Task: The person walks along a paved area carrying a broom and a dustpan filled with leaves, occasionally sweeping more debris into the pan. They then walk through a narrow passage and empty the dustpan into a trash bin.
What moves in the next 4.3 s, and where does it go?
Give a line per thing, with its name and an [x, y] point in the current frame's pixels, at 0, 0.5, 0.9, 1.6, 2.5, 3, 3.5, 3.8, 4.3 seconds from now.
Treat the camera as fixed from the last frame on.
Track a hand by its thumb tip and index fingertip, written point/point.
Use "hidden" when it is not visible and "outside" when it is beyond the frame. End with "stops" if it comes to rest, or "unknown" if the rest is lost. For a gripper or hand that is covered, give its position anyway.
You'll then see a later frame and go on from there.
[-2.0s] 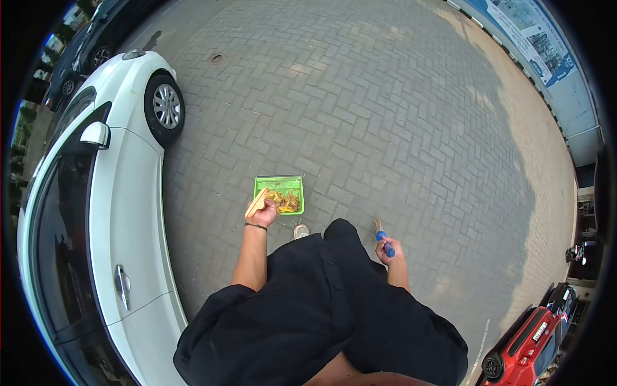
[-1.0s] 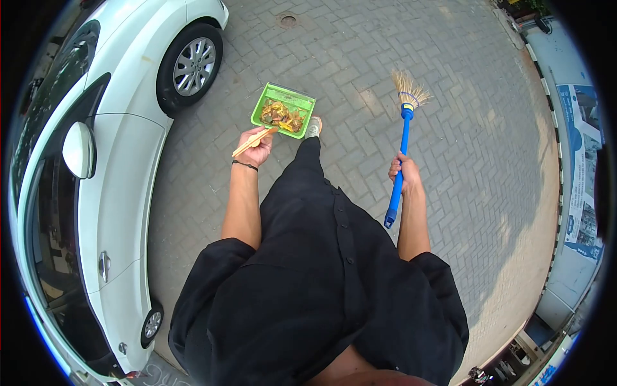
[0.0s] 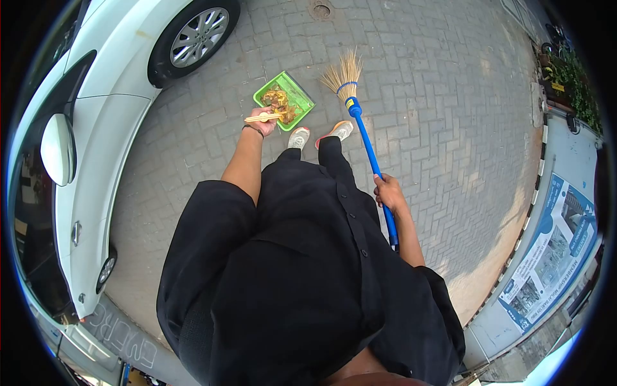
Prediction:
green dustpan with orange handle: [283, 101] [287, 107] [287, 106] [343, 56] outside outside hidden hidden hidden
straw broom with blue handle: [362, 131] [345, 133] [369, 127] [433, 105] [434, 33] outside outside hidden hidden
left hand: [269, 107]/[266, 110] [267, 111]/[267, 112] [273, 113]/[271, 114] [326, 58]/[324, 59] outside outside unknown
right hand: [376, 176]/[374, 181] [361, 171]/[365, 173] [379, 164]/[380, 173] [438, 120]/[433, 127] [433, 29]/[431, 32] outside outside unknown

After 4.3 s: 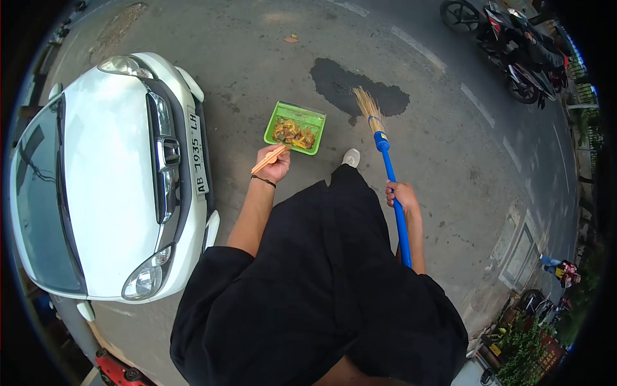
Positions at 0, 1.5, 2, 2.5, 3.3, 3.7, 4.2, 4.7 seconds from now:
green dustpan with orange handle: [293, 130] [267, 6] [267, 6] [257, 5] outside [151, 5] [128, 13] [113, 18]
straw broom with blue handle: [388, 162] outside outside outside outside outside outside outside
left hand: [279, 143]/[276, 147] [265, 12]/[265, 14] [263, 15]/[264, 17] [253, 13]/[254, 13] outside [153, 6]/[154, 6] [126, 19]/[128, 18] [107, 26]/[109, 24]
right hand: [387, 182]/[390, 188] outside outside outside outside outside outside outside

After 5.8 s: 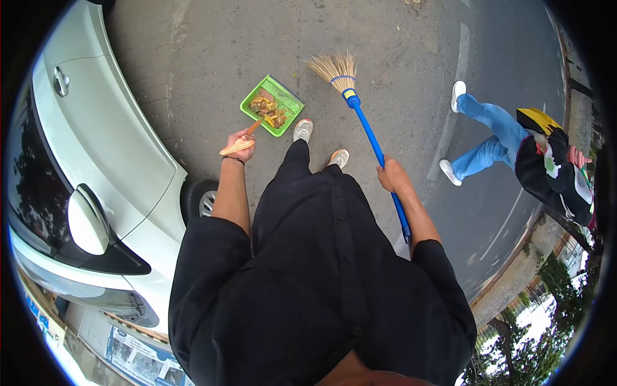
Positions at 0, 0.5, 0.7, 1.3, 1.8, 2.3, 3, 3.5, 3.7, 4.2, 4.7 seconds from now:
green dustpan with orange handle: [270, 107] [262, 110] [259, 112] [284, 117] [349, 194] [353, 288] [341, 345] [334, 359] [335, 359] [328, 370] [315, 382]
straw broom with blue handle: [368, 131] [349, 125] [330, 151] [389, 184] [338, 288] [285, 326] [297, 335] [299, 353] [300, 358] [302, 367] [301, 378]
left hand: [246, 129]/[252, 132] [244, 131]/[248, 131] [244, 130]/[248, 130] [274, 122]/[273, 122] [348, 191]/[349, 196] [360, 285]/[361, 283] [348, 341]/[348, 342] [339, 358]/[338, 358] [338, 358]/[337, 358] [330, 369]/[330, 370] [318, 381]/[319, 380]
right hand: [380, 167]/[385, 161] [364, 156]/[370, 157] [363, 191]/[368, 190] [379, 207]/[381, 222] [323, 294]/[315, 298] [285, 322]/[281, 322] [297, 335]/[296, 336] [301, 353]/[301, 353] [299, 358]/[299, 358] [302, 368]/[302, 367] [302, 378]/[301, 378]

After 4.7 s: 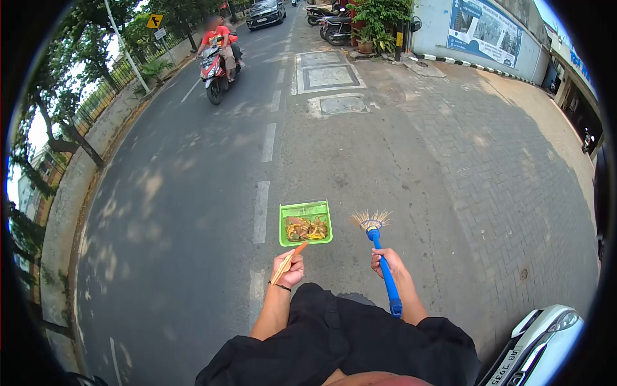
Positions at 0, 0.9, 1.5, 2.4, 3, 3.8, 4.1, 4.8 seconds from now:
green dustpan with orange handle: [305, 225] [319, 78] [326, 56] [331, 30] [329, 27] [332, 19] stops
straw broom with blue handle: [381, 257] [362, 93] [353, 62] [351, 36] [348, 29] [344, 23] [340, 25] [337, 25]
left hand: [293, 249]/[293, 252] [316, 85]/[318, 85] [323, 59]/[325, 59] [326, 32]/[326, 32] [327, 28]/[328, 28] [327, 20]/[327, 20] stops
right hand: [374, 249]/[377, 252] [358, 91]/[360, 93] [350, 61]/[352, 62] [349, 35]/[350, 36] [348, 29]/[347, 30] [342, 23]/[343, 23] [341, 25]/[341, 25] [337, 26]/[336, 26]

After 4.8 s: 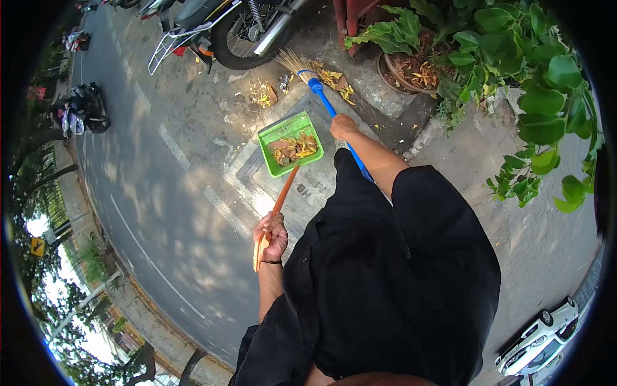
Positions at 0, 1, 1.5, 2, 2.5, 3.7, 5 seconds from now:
green dustpan with orange handle: [289, 148] [278, 61] [268, 68] [300, 74] [357, 110] [424, 111] [433, 128]
straw broom with blue handle: [328, 106] [320, 128] [359, 172] [358, 162] [423, 232] [442, 159] [428, 203]
left hand: [268, 212]/[272, 213] [227, 87]/[222, 89] [228, 90]/[229, 90] [245, 81]/[241, 86] [303, 118]/[299, 123] [373, 95]/[372, 100] [387, 112]/[387, 114]
right hand: [337, 125]/[337, 127] [308, 164]/[316, 173] [349, 191]/[353, 199] [342, 191]/[345, 201] [412, 248]/[412, 252] [436, 165]/[422, 170] [412, 213]/[404, 221]

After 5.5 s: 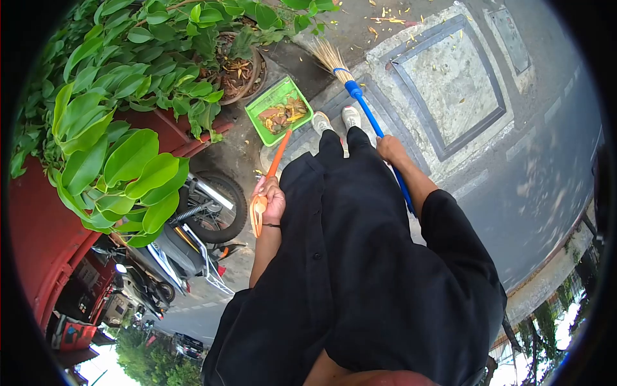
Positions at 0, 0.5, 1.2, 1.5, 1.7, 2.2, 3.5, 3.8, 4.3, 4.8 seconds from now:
green dustpan with orange handle: [279, 114] [285, 119] [304, 105] [335, 82] [370, 66] [428, 32] outside [477, 1] [468, 3] outside
straw broom with blue handle: [369, 116] [352, 128] [405, 165] [458, 116] [500, 108] [493, 112] [533, 46] [517, 29] [515, 41] outside
left hand: [262, 177]/[263, 181] [264, 179]/[264, 185] [278, 154]/[276, 160] [312, 134]/[313, 140] [344, 107]/[344, 113] [395, 52]/[397, 56] outside [477, 16]/[485, 19] [459, 11]/[463, 13] outside
right hand: [377, 136]/[385, 146] [362, 143]/[372, 162] [422, 192]/[428, 206] [466, 138]/[469, 156] [504, 137]/[501, 154] [492, 134]/[488, 137] [540, 63]/[539, 68] [519, 41]/[518, 44] [531, 67]/[527, 71] [521, 11]/[520, 14]

